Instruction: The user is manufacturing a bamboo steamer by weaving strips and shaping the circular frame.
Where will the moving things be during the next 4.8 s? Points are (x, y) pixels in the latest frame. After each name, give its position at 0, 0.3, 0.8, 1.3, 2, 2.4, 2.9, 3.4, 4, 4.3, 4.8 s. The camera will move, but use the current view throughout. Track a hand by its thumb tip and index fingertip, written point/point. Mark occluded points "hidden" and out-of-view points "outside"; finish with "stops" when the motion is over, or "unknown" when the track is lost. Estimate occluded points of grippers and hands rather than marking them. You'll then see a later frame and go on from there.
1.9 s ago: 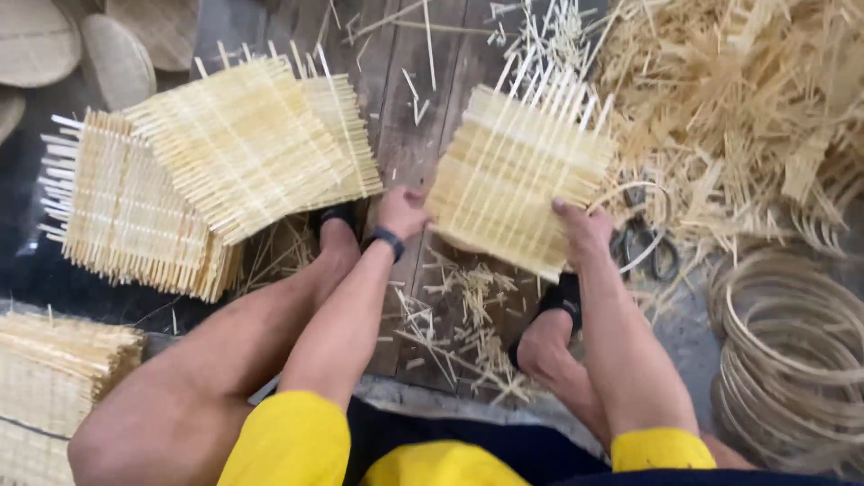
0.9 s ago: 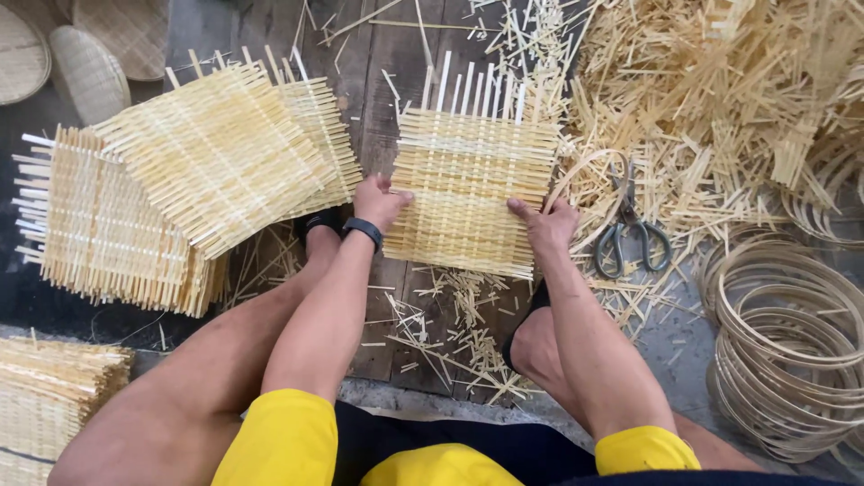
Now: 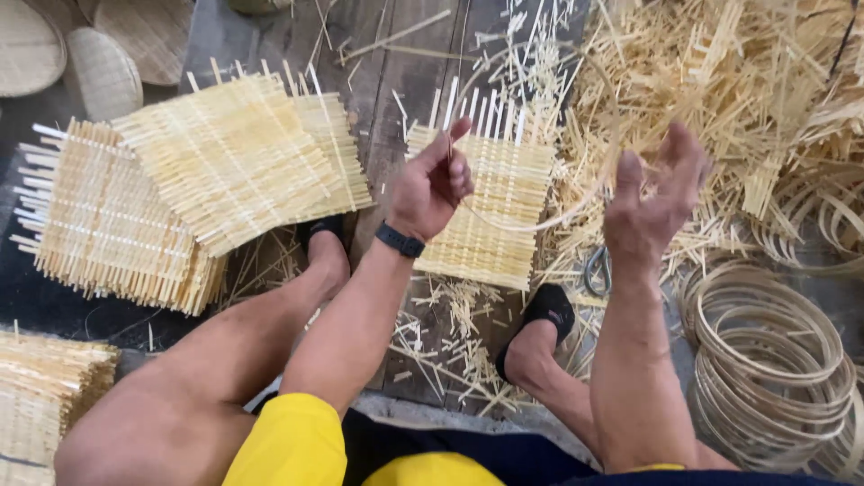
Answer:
woven bamboo mat: (483, 205) (483, 205) (483, 205) (483, 205) (483, 205) (483, 205) (483, 205) (483, 205) (484, 189) (488, 178) (471, 182)
thin bamboo hoop: (533, 142) (525, 250) (548, 293) (515, 189) (471, 195) (460, 202) (464, 203) (475, 213) (478, 224) (477, 222) (469, 223)
left hand: (440, 133)/(470, 127) (455, 122)/(494, 186) (499, 146)/(493, 209) (416, 121)/(442, 132) (398, 145)/(410, 144) (406, 195)/(399, 188) (411, 195)/(405, 190) (421, 203)/(415, 200) (483, 168)/(485, 162) (477, 169)/(479, 171) (472, 164)/(476, 169)
right hand: (636, 153)/(649, 135) (491, 198)/(479, 172) (505, 196)/(527, 206) (628, 152)/(594, 166) (535, 192)/(539, 186) (516, 211)/(524, 206) (517, 212)/(526, 208) (529, 224)/(538, 221) (445, 266)/(456, 221) (437, 275)/(444, 228) (490, 179)/(488, 165)

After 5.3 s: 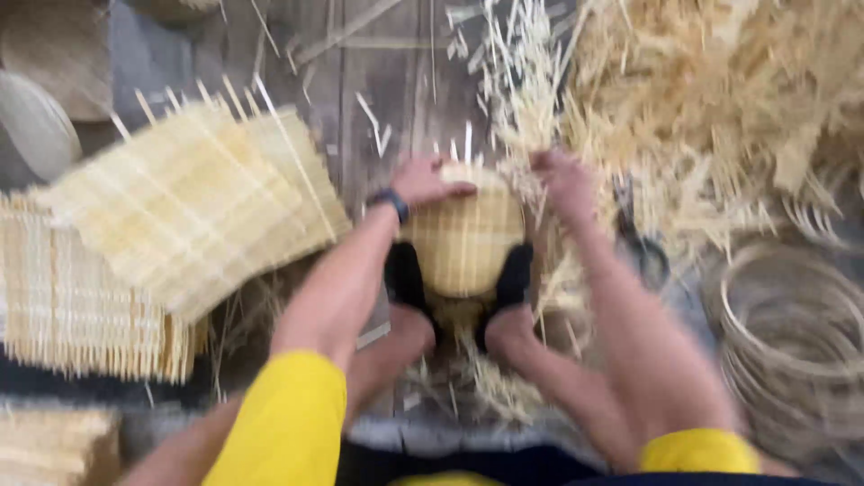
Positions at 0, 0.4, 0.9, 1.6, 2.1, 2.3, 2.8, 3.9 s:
woven bamboo mat: (463, 232) (508, 187) (533, 178) (545, 180) (539, 191) (539, 188) (545, 195) (545, 199)
thin bamboo hoop: (463, 229) (473, 210) (486, 184) (496, 192) (496, 205) (498, 201) (507, 202) (506, 207)
large metal scissors: (635, 240) (635, 240) (649, 222) (668, 243) (614, 229) (590, 202) stops
round wooden mold: hidden (479, 153) (490, 181) (500, 189) (502, 203) (503, 197) (510, 201) (509, 206)
left hand: (462, 164)/(452, 152) (470, 210)/(486, 199) (521, 207)/(481, 151) (524, 216)/(504, 153) (534, 226)/(511, 165) (532, 217)/(507, 179) (524, 237)/(526, 192) (516, 239)/(510, 167)
right hand: (553, 148)/(539, 153) (669, 248)/(670, 243) (617, 259)/(633, 248) (628, 253)/(629, 254) (588, 245)/(606, 234) (575, 221)/(605, 205) (587, 220)/(606, 210) (575, 221)/(607, 205)

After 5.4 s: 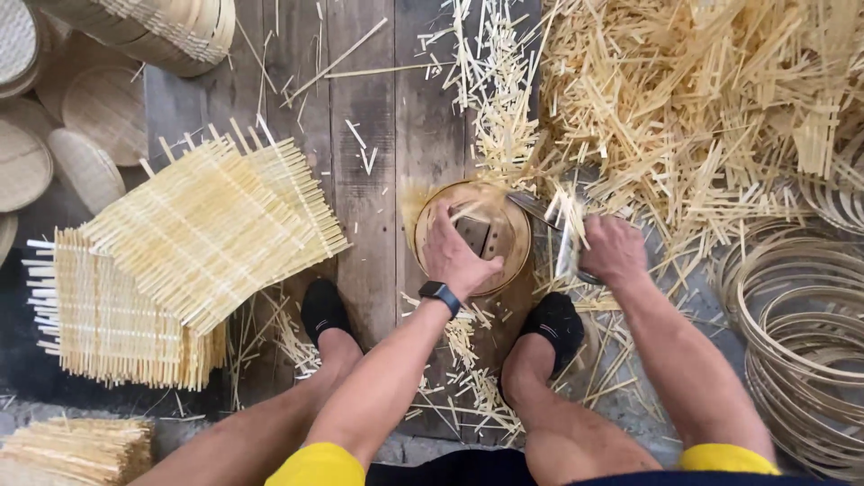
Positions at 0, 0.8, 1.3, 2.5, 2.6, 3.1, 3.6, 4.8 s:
woven bamboo mat: (471, 236) (470, 235) (478, 236) (476, 246) (481, 249) (482, 254) (483, 251) (471, 246)
thin bamboo hoop: (471, 238) (468, 236) (476, 236) (475, 246) (478, 250) (481, 255) (484, 250) (478, 242)
large metal scissors: (556, 227) (557, 227) (566, 226) (640, 227) stops
round wooden mold: (474, 235) (469, 235) (477, 236) (473, 250) (475, 257) (478, 260) (482, 251) (500, 263)
left hand: (501, 251)/(439, 195) (497, 276)/(478, 200) (487, 282)/(504, 216) (481, 191)/(474, 185) (498, 198)/(488, 197) (477, 191)/(474, 186) (434, 235)/(428, 234) (440, 240)/(447, 223)
right hand: (583, 242)/(595, 226) (569, 236)/(596, 235) (570, 244)/(600, 225) (583, 246)/(618, 231) (541, 248)/(551, 240) (533, 251)/(541, 254) (533, 265)/(535, 267) (513, 272)/(517, 253)

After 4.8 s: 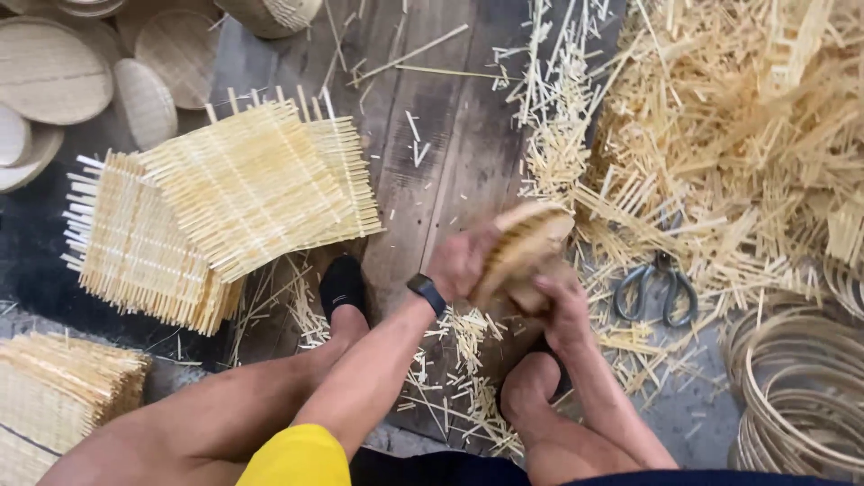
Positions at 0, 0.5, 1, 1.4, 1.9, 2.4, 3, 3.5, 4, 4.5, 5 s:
woven bamboo mat: (516, 246) (426, 133) outside stops
woven bamboo mat: (246, 189) (246, 189) (246, 189) (245, 184) (278, 178) (309, 179) (482, 235) (489, 239) (489, 236) (492, 231) (496, 221)
woven bamboo mat: (343, 175) (343, 175) (343, 175) (343, 175) (263, 136) (288, 122) (453, 126) stops
thin bamboo hoop: (516, 246) (447, 135) hidden hidden hidden hidden hidden hidden hidden hidden hidden
round wooden mold: (532, 270) (566, 290) (496, 267) (483, 246) (475, 244) (475, 244) hidden hidden hidden hidden hidden
left hand: (487, 235)/(491, 222) (406, 204)/(411, 207) (452, 242)/(445, 229) (311, 226)/(311, 220) (280, 197)/(283, 175) (239, 188)/(241, 157) (436, 316)/(466, 299) (426, 240)/(419, 232) (424, 230)/(415, 217) (453, 259)/(465, 208) (476, 299)/(511, 248)
right hand: (542, 281)/(546, 266) (593, 307)/(580, 282) (563, 281)/(532, 271) (532, 285)/(526, 276) (551, 287)/(543, 283) (551, 291)/(543, 288) (543, 261)/(550, 253) (541, 272)/(549, 251) (536, 264)/(546, 259) (541, 260)/(549, 257) (548, 258)/(555, 261)

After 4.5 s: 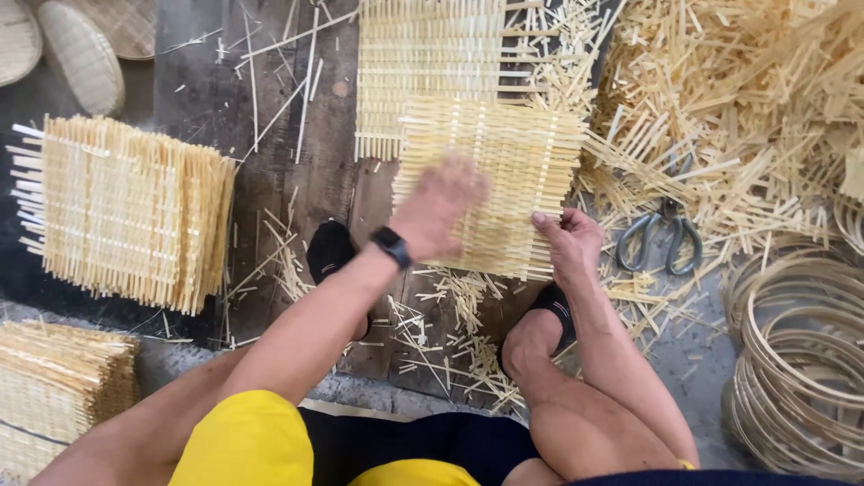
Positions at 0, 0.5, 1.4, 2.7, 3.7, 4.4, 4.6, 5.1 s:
woven bamboo mat: (486, 186) (490, 176) (500, 181) (504, 197) (486, 233) stops
thin bamboo hoop: hidden hidden (858, 369) outside (753, 233) (612, 369) (591, 319) (547, 250)
left hand: (445, 218)/(456, 162) (469, 260)/(505, 204) (476, 264)/(509, 206) (483, 262)/(504, 211) (594, 195)/(629, 191) (581, 155)/(560, 244) (555, 173)/(545, 231) (490, 140)/(479, 174)
right hand: (537, 216)/(544, 213) (541, 214)/(549, 218) (793, 385)/(783, 381) outside outside (587, 232)/(599, 237) (626, 222)/(639, 194) (685, 183)/(644, 197)

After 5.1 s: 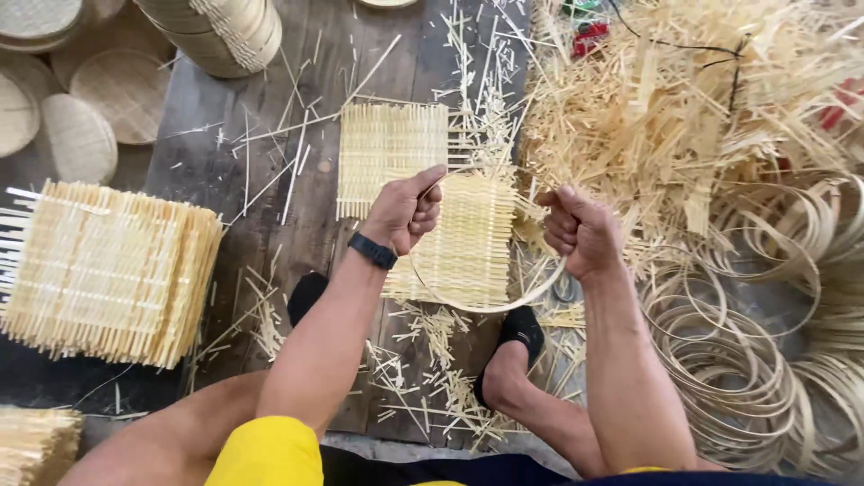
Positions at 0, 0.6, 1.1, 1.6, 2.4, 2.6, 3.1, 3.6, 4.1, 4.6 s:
woven bamboo mat: (452, 240) (452, 240) (452, 240) (452, 240) (430, 222) (433, 209) (424, 265) (434, 216) (430, 254) (430, 254)
woven bamboo mat: (391, 151) (391, 151) (391, 151) (391, 151) (391, 151) (391, 151) (391, 151) (391, 151) (391, 151) (315, 124)
thin bamboo hoop: (486, 243) (423, 238) (420, 229) (430, 233) (436, 253) (437, 236) (429, 277) (432, 221) (428, 251) (428, 251)
large metal scissors: (567, 277) (567, 277) (567, 277) (567, 277) (567, 277) (567, 277) (567, 277) (567, 277) (554, 254) (558, 305)
left hand: (435, 164)/(429, 190) (368, 224)/(364, 216) (365, 223)/(365, 219) (376, 228)/(371, 222) (424, 192)/(422, 184) (419, 192)/(423, 191) (419, 202)/(412, 211) (451, 201)/(432, 189) (409, 217)/(408, 218) (354, 153)/(321, 135)
right hand: (566, 183)/(544, 197) (474, 225)/(479, 221) (472, 226)/(477, 222) (476, 228)/(481, 223) (393, 291)/(391, 247) (398, 286)/(394, 247) (442, 205)/(443, 215) (601, 236)/(608, 240) (547, 279)/(571, 263) (545, 314)/(554, 334)

